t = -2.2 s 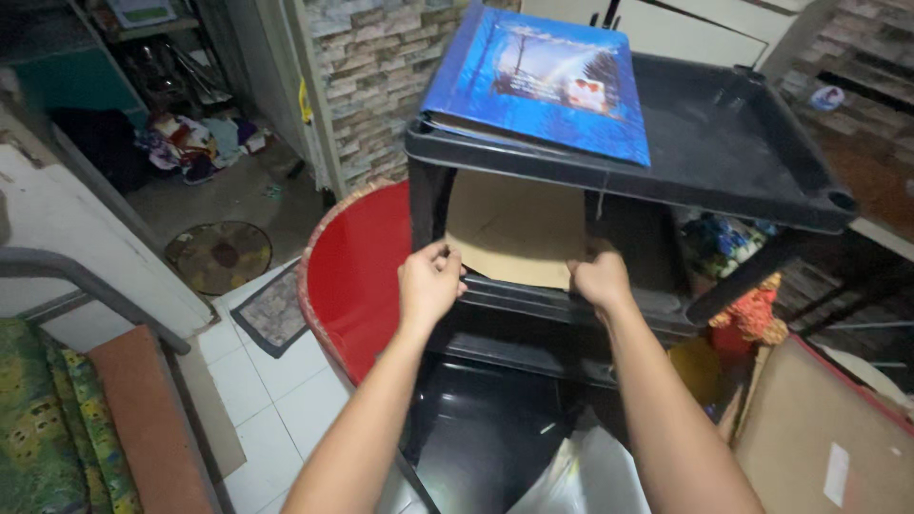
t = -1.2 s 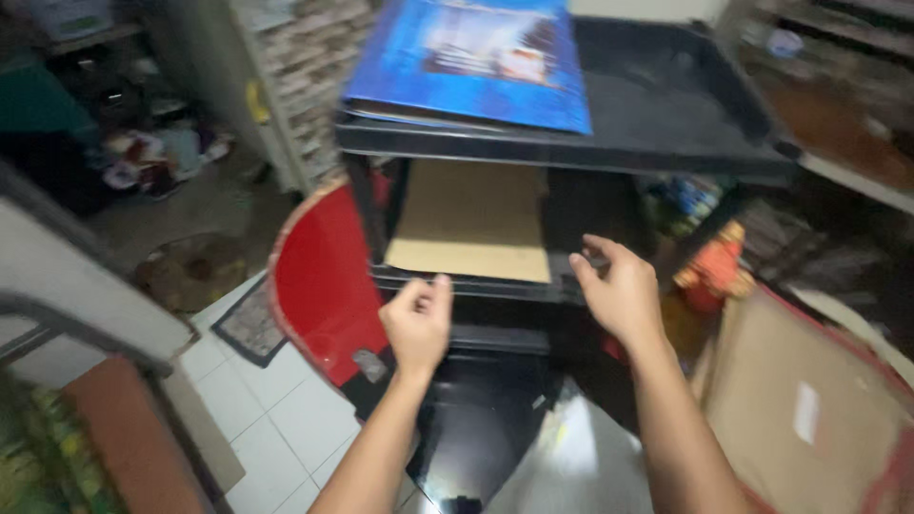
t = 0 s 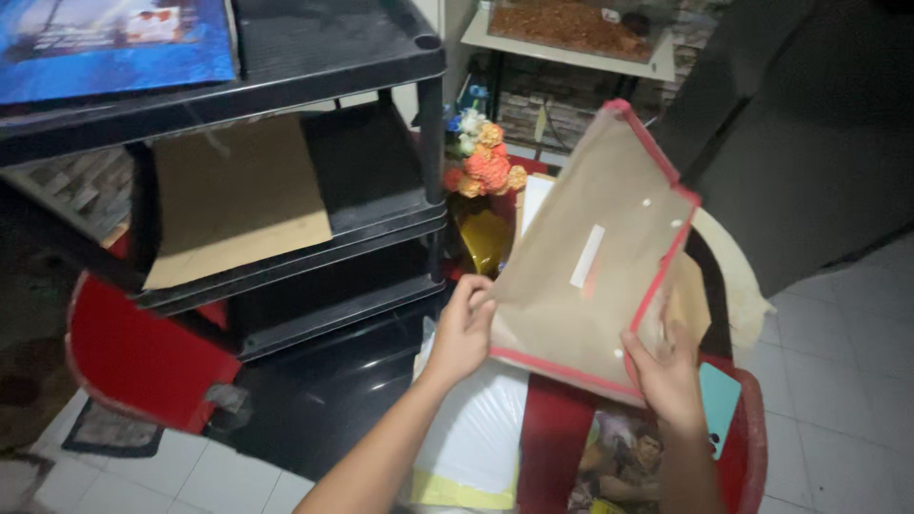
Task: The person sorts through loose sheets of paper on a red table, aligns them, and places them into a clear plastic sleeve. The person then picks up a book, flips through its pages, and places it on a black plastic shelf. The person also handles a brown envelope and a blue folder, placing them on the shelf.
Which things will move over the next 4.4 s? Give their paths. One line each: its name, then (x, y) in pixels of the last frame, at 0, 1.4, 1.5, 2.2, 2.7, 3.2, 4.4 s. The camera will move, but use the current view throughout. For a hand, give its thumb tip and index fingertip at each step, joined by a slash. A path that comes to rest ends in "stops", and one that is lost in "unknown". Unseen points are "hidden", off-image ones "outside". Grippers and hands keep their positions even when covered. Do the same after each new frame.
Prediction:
red-trimmed document envelope: (593, 260) (283, 303) (281, 303) (294, 301) stops
plastic sleeve of white and yellow papers: (471, 428) (471, 428) (471, 428) (471, 428) (467, 411) (396, 408) (254, 304)
left hand: (491, 304)/(491, 289) (266, 353)/(257, 342) (265, 351)/(252, 340) (264, 354)/(254, 364) (448, 419)/(417, 392) (382, 439)/(362, 410) (314, 295)/(298, 280)
right hand: (629, 332)/(659, 314) (376, 301)/(375, 286) (378, 299)/(376, 286) (385, 315)/(397, 297) (491, 435)/(520, 428) (431, 447)/(450, 399) (359, 313)/(359, 294)

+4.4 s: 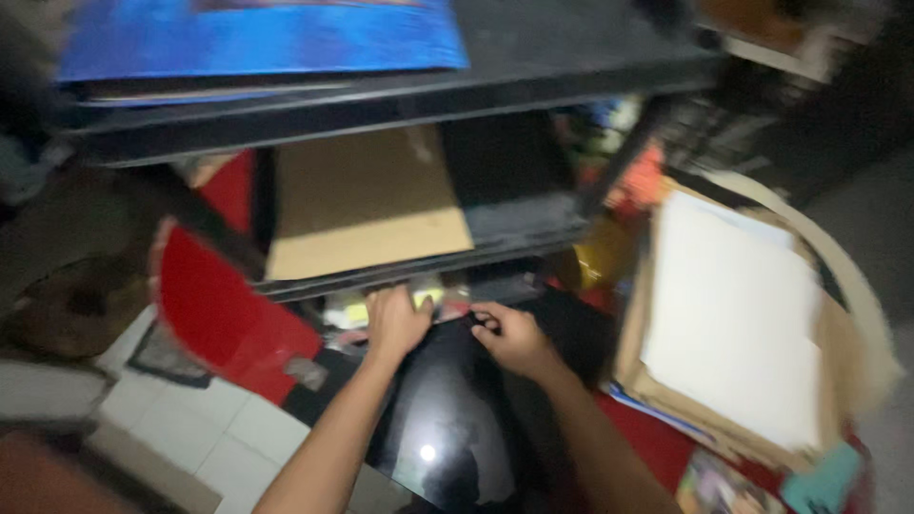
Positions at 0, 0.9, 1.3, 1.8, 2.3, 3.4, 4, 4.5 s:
plastic sleeve of white and yellow papers: (374, 303) (417, 326) stops
cream folder with sheets: (735, 314) (741, 321) (750, 338) (675, 377) (618, 369) (580, 425) (557, 454) (581, 454)
left hand: (429, 298)/(411, 276) (679, 371)/(661, 332) (668, 375)/(660, 353) (624, 434)/(626, 378) (558, 430)/(559, 388) (494, 390)/(509, 377) (547, 414)/(496, 371) (482, 389)/(482, 370)
right hand: (477, 330)/(476, 306) (753, 413)/(813, 421) (754, 439)/(817, 409) (734, 472)/(750, 455) (716, 487)/(730, 464) (668, 485)/(663, 446) (613, 474)/(600, 437) (669, 477)/(669, 419)

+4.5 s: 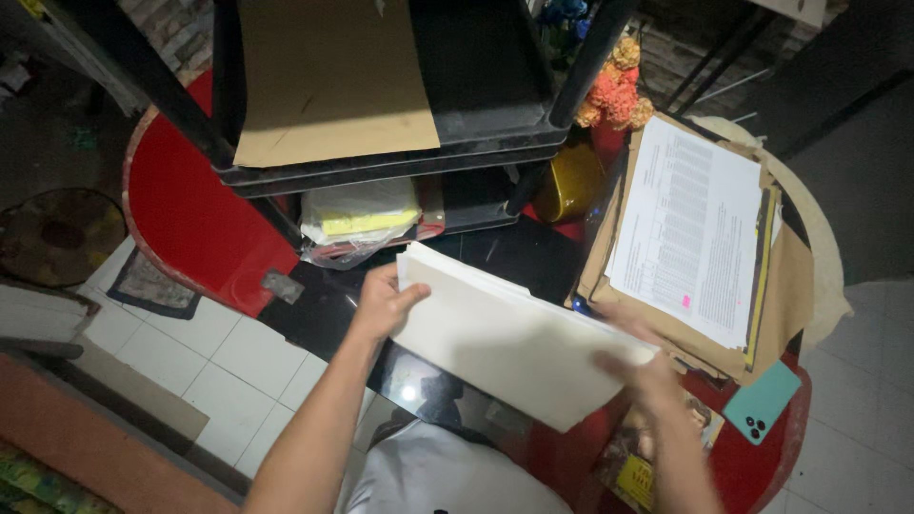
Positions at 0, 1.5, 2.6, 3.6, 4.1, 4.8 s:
cream folder with sheets: (514, 340) (467, 325) (382, 217) (351, 208) stops
stack of printed sheets with pink mark: (688, 228) (688, 228) (688, 228) (686, 227) (694, 234) (635, 257)
left hand: (430, 289)/(431, 274) (402, 275)/(386, 261) (339, 175)/(323, 155) (636, 267)/(620, 231) (626, 263)/(625, 225) (580, 292)/(576, 247)
right hand: (592, 356)/(598, 309) (545, 370)/(545, 359) (415, 214)/(411, 212) (683, 308)/(733, 319) (715, 316)/(722, 321) (666, 352)/(667, 338)

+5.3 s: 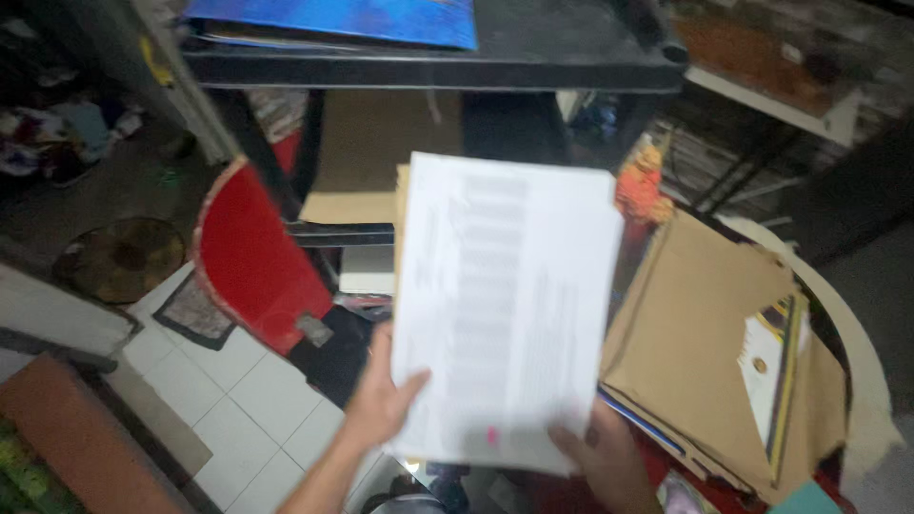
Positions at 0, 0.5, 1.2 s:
stack of printed sheets with pink mark: (503, 311) (403, 156) (410, 164)
left hand: (423, 375)/(408, 327) (355, 163)/(338, 137) (575, 303)/(582, 279)
right hand: (554, 433)/(559, 395) (448, 182)/(457, 173) (698, 354)/(720, 345)

